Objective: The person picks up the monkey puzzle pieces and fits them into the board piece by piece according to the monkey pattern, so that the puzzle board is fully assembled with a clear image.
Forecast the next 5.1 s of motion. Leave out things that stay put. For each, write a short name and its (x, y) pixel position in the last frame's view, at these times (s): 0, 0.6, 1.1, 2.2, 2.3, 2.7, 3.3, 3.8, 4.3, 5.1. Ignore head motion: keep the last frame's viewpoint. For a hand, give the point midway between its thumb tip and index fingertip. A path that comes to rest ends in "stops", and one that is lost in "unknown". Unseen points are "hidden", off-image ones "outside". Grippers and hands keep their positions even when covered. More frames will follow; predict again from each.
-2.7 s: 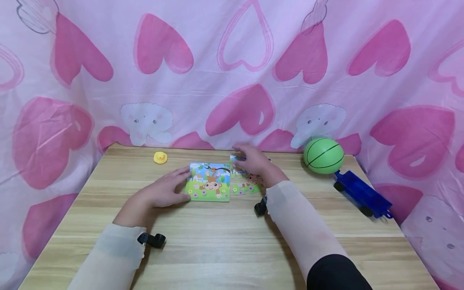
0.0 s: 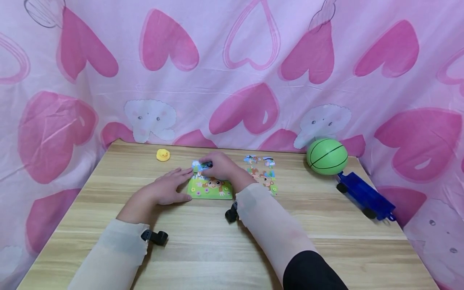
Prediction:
puzzle edge piece with branch and monkey tail: (250, 160) (250, 160) (250, 160) (250, 159) (250, 159) (250, 159) (250, 159) (253, 159) (242, 156) (212, 165)
right hand: (199, 167) (198, 169) (206, 162) (256, 157) (256, 157) (256, 158) (256, 158) (256, 159) (244, 155) (213, 164)

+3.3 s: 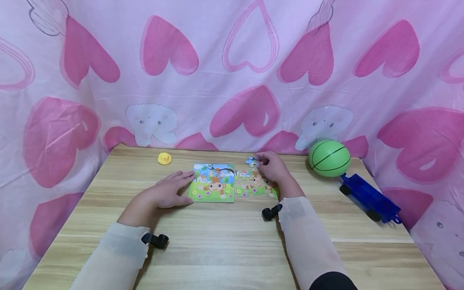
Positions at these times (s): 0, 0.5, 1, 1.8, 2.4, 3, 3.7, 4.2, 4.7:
puzzle edge piece with branch and monkey tail: (252, 161) (254, 161) (243, 158) (213, 167) stops
right hand: (257, 160) (258, 161) (245, 158) (214, 167) (211, 170) (211, 170) (210, 170) (234, 157) (268, 155)

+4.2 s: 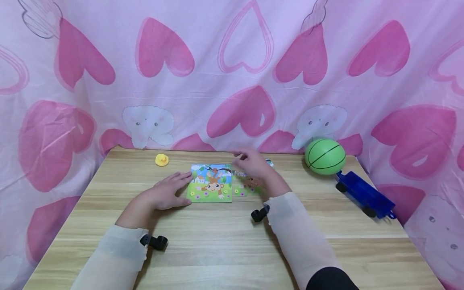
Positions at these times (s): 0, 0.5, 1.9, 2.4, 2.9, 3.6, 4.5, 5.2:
puzzle corner piece with dark curved branch: (270, 163) (270, 163) (269, 162) (271, 160) (256, 157) (221, 162) (225, 169) (225, 170)
right hand: (232, 157) (265, 154) (270, 162) (272, 160) (255, 157) (220, 161) (221, 169) (221, 172)

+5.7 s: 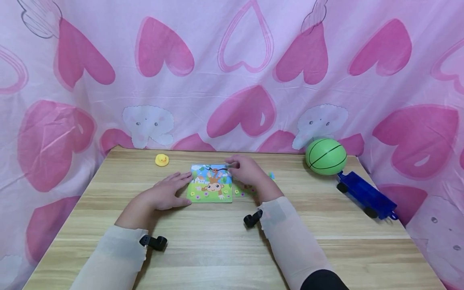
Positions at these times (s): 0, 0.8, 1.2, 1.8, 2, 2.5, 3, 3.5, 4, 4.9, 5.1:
puzzle edge piece with white house: (240, 175) (240, 175) (239, 174) (239, 171) (235, 171) (213, 171) (198, 174) (199, 179) stops
right hand: (227, 166) (241, 173) (240, 175) (241, 170) (237, 168) (213, 170) (199, 173) (199, 183) stops

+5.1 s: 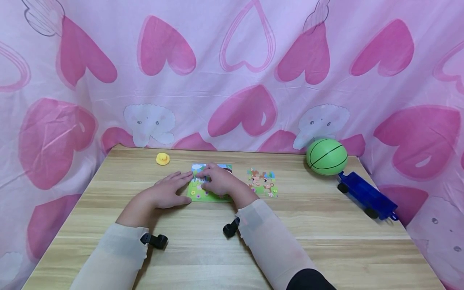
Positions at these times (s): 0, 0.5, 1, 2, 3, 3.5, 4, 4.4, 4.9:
puzzle center piece with monkey body: (254, 176) (254, 176) (255, 176) (255, 176) (256, 172) (256, 171) (236, 174) (218, 176) (214, 178)
right hand: (197, 182) (198, 177) (230, 161) (256, 174) (257, 172) (256, 166) (234, 167) (216, 168) (211, 172)

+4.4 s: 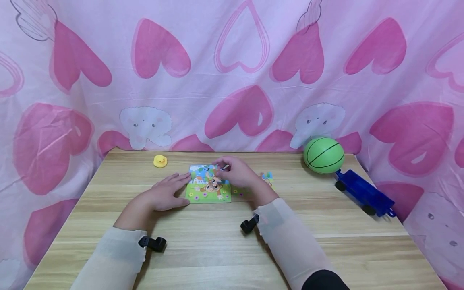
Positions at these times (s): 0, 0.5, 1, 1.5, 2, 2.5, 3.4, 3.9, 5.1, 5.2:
right hand: (213, 169) (208, 173) (207, 179) (207, 182) (207, 182) (207, 180) (267, 170) (270, 173) stops

